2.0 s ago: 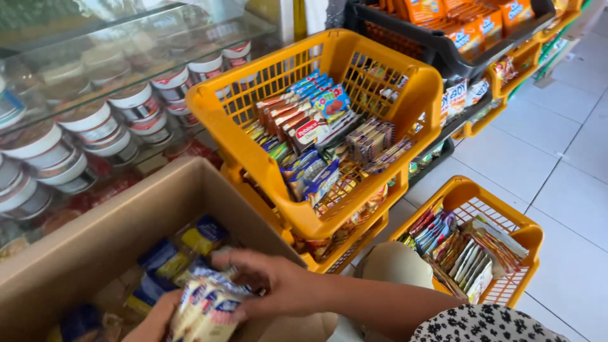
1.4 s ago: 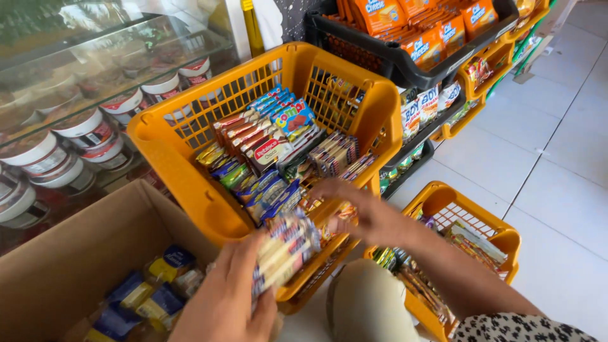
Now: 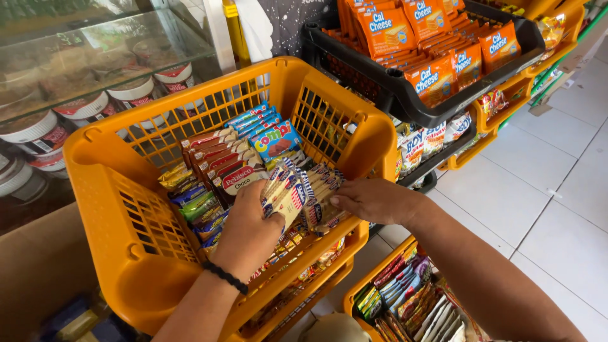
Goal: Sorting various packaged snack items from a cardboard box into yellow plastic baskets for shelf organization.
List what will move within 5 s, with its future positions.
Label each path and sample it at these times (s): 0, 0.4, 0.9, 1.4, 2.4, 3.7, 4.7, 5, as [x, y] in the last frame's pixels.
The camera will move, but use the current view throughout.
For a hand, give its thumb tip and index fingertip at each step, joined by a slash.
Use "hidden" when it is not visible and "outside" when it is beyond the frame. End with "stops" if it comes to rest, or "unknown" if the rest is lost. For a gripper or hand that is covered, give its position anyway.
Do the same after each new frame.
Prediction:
bunch of striped cracker packs: [285, 195] [292, 194] [316, 196] [277, 249] [269, 260] [277, 253] [267, 259] [265, 261]
left hand: [277, 215]/[266, 184] [283, 218]/[271, 184] [322, 224]/[321, 189] [259, 266]/[263, 234] [235, 267]/[236, 255] [264, 274]/[266, 273] [241, 289]/[235, 267] [244, 286]/[240, 269]
right hand: [335, 201]/[336, 202] [344, 198]/[336, 187] [328, 181]/[327, 175] [336, 189]/[334, 187] [305, 240]/[301, 233] [328, 202]/[319, 196] [339, 220]/[335, 214] [332, 216]/[329, 211]

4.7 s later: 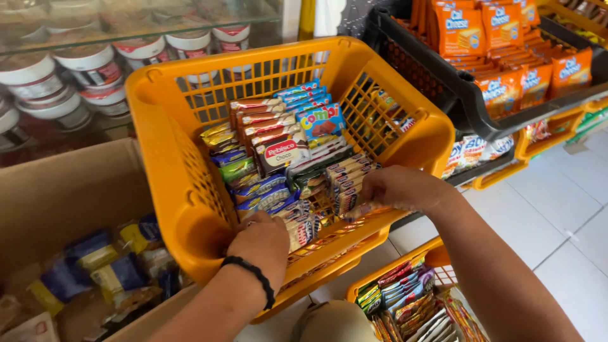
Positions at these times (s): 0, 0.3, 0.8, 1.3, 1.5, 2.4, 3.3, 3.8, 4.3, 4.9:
open cardboard box: [90, 252] [90, 252] [90, 252] [40, 321] [57, 307] [43, 313] [42, 321] stops
Great Taste White coffee sachet: hidden hidden hidden hidden hidden outside outside [156, 298] [163, 303] [160, 305]
Great Taste White coffee sachet: hidden outside outside outside outside outside outside outside [74, 308] [63, 298]
left hand: [268, 246]/[265, 225] [273, 243]/[270, 227] outside/[205, 325] outside outside [85, 312]/[48, 308] [59, 306]/[51, 304] [108, 276]/[129, 278] [92, 329]/[92, 324] [43, 309]/[30, 253]
right hand: [372, 203]/[369, 197] [366, 198]/[364, 193] [378, 184]/[379, 179] outside outside outside outside [154, 315]/[150, 311] [166, 315]/[161, 306] [165, 315]/[168, 290]

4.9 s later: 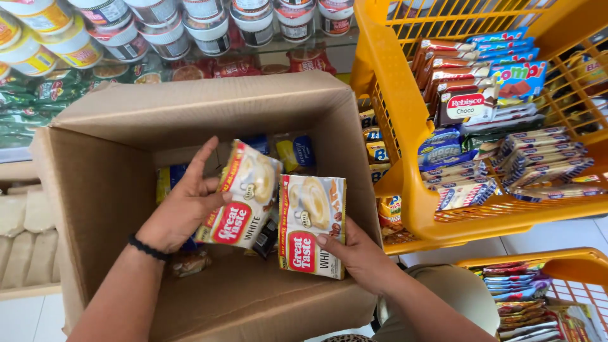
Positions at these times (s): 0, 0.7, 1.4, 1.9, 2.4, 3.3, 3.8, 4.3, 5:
Great Taste White coffee sachet: [312, 226] [296, 233] [326, 272] outside outside outside outside outside outside
Great Taste White coffee sachet: [242, 195] [242, 207] [302, 207] [478, 263] outside outside outside outside outside
left hand: [230, 199]/[222, 149] [238, 187]/[246, 184] [270, 228]/[268, 194] unknown
right hand: [320, 236]/[315, 215] [321, 240]/[317, 209] [294, 241]/[304, 193] unknown

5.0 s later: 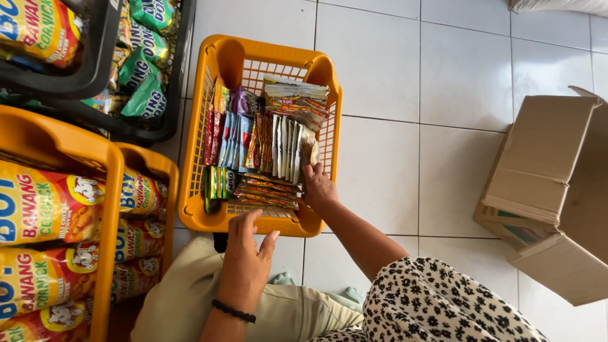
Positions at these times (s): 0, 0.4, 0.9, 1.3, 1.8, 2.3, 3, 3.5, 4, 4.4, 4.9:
Great Taste White coffee sachet: [309, 152] [309, 149] [311, 147] [316, 151] [311, 159] [309, 151] [305, 170] [305, 170] [305, 170] hidden hidden
Great Taste White coffee sachet: [306, 152] [307, 149] [308, 147] [303, 153] [308, 159] [306, 151] [302, 169] [302, 169] [302, 169] hidden hidden
left hand: [277, 234]/[258, 211] [280, 237]/[262, 212] [278, 237]/[261, 214] [279, 240]/[264, 217] [272, 236]/[259, 219] [273, 238]/[258, 221] [278, 244]/[263, 226] [288, 249]/[274, 228] [290, 228]/[282, 222] [333, 306]/[327, 298] outside
right hand: [298, 200]/[310, 168] [303, 182]/[311, 157] [300, 182]/[308, 155] [300, 193]/[295, 175] [320, 174]/[322, 158] [300, 188]/[304, 166] [311, 105]/[309, 102] [279, 105]/[273, 98] [316, 151]/[317, 140] [330, 186]/[326, 176] outside

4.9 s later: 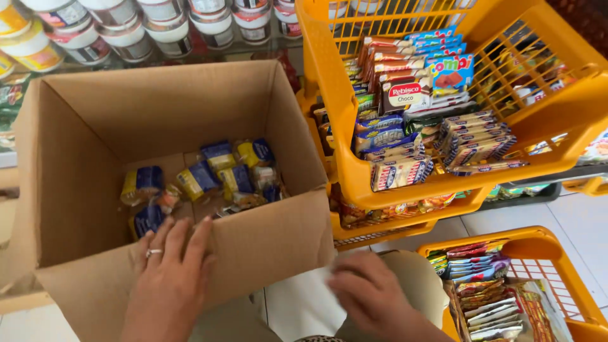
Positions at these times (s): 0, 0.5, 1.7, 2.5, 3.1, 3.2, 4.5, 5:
open cardboard box: [181, 195] [158, 197] [147, 207] [263, 117] stops
blue and yellow mamon cake pack: [199, 181] [199, 181] [211, 212] [184, 188] [172, 170] [169, 168] [354, 9] [358, 10]
blue and yellow mamon cake pack: [236, 181] [236, 181] [236, 181] [237, 188] [235, 193] [234, 195] [351, 61] [349, 74]
left hand: [215, 257]/[207, 220] [204, 264]/[209, 258] [204, 213]/[198, 196] [173, 165]/[173, 176] [152, 152]/[152, 152] [149, 150]/[154, 149] outside outside
right hand: [339, 289]/[334, 278] [259, 268]/[247, 257] [273, 245]/[270, 240] [246, 195]/[240, 173] [235, 204]/[253, 172] [236, 206]/[258, 172] [368, 61]/[385, 46] [350, 105]/[375, 73]

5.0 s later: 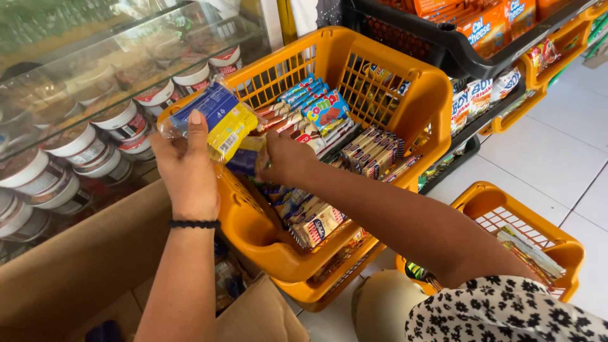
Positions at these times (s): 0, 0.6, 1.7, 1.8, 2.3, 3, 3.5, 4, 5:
blue and yellow mamon cake pack: [217, 121] [220, 120] [264, 176] [263, 177] [268, 178] [268, 164] [272, 174] [287, 189] [287, 189]
blue and yellow mamon cake pack: [247, 157] hidden [235, 152] [235, 152] [235, 152] [235, 152] [235, 152] [240, 165] [244, 156]
left hand: [194, 116]/[181, 113] [195, 118]/[184, 118] [207, 123]/[183, 120] [207, 123]/[184, 122] [201, 131]/[184, 127] [225, 159]/[213, 144] [236, 162]/[236, 154] [235, 164]/[236, 155] [215, 166]/[223, 152]
right hand: [259, 183]/[267, 147] [234, 146]/[241, 134] [278, 165]/[283, 157] [275, 169]/[282, 156] [287, 178]/[271, 144] [286, 148]/[279, 140] [288, 171]/[296, 152] [243, 170]/[229, 147] [252, 149]/[260, 141]

